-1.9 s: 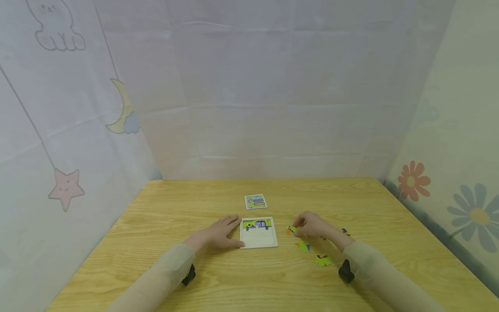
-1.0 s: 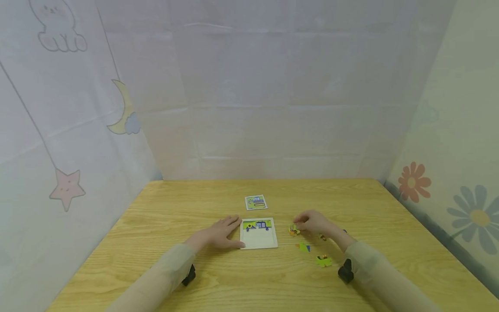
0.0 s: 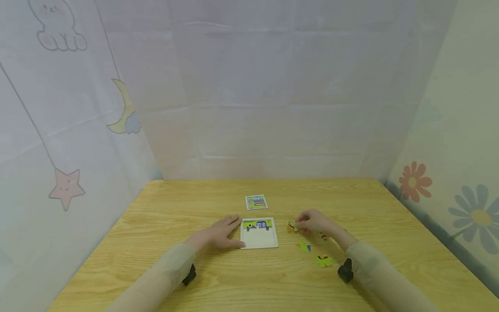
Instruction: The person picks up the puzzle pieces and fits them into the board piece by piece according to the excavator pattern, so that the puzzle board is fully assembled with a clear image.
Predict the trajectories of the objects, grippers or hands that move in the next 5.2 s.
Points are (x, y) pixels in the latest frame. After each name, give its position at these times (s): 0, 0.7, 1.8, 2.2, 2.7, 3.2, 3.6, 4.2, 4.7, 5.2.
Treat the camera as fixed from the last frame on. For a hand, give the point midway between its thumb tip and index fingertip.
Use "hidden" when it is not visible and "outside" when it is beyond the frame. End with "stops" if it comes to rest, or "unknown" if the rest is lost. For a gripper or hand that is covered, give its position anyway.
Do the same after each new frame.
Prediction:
green and orange puzzle piece: (292, 227) (284, 223) (263, 223) (259, 224) (253, 228) (249, 230) stops
right hand: (289, 225) (279, 219) (261, 219) (256, 222) (249, 225) (245, 227) stops

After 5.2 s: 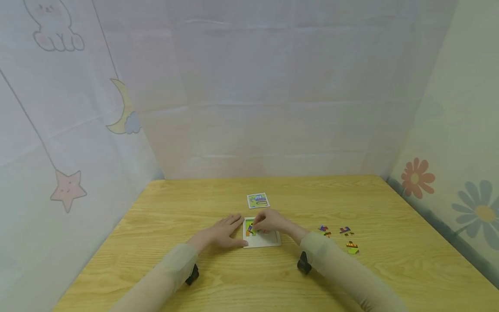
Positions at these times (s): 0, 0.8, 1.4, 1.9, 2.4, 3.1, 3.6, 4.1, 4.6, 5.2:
right hand: (247, 228) (252, 223) (269, 216) (282, 213) (295, 216) (310, 221) (313, 224) (315, 230) (317, 233) (318, 234)

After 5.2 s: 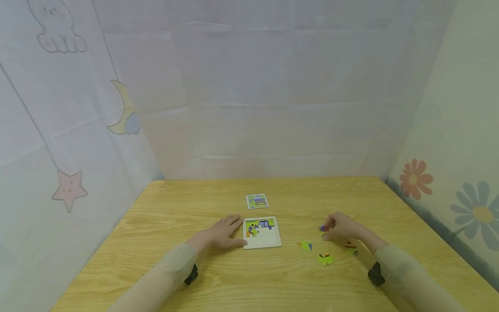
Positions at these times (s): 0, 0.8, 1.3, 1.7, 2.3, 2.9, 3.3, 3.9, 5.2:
purple, green and red puzzle piece: (324, 231) (323, 227) (316, 220) (308, 217) (292, 215) (277, 216) (268, 219) (263, 225) (260, 231)
right hand: (318, 234) (318, 224) (311, 217) (302, 214) (287, 213) (272, 214) (263, 216) (258, 222) (255, 229)

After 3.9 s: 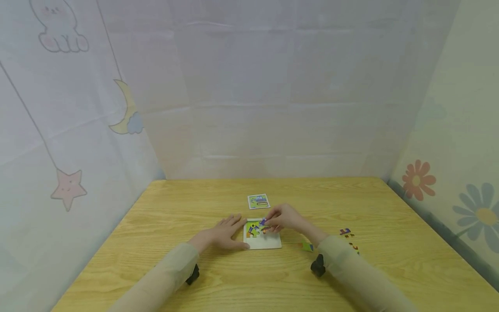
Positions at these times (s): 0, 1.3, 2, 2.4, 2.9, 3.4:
right hand: (259, 223) (256, 230) (256, 228) (254, 232) stops

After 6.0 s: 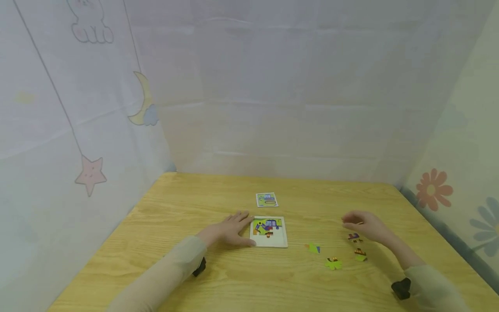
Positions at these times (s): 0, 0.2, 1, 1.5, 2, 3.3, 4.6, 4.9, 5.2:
purple and red striped puzzle piece: (355, 237) (355, 237) (354, 237) (356, 237) (357, 237) (344, 219) (315, 214) (309, 214) (302, 214)
right hand: (336, 222) (338, 223) (347, 237) (350, 239) (352, 238) (342, 216) (312, 212) (306, 211) (299, 211)

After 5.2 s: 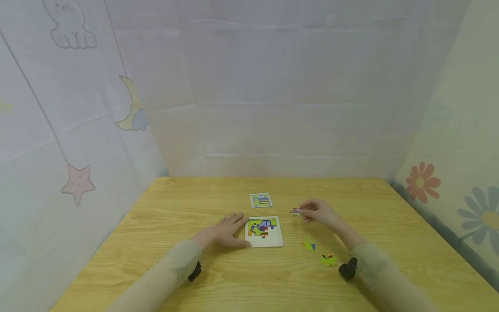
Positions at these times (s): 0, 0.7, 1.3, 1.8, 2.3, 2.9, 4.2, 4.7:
purple and red striped puzzle piece: (296, 212) (280, 216) (274, 223) (271, 228) stops
right hand: (293, 210) (278, 212) (270, 219) (268, 224) (267, 226) (267, 227) (265, 231) (268, 223)

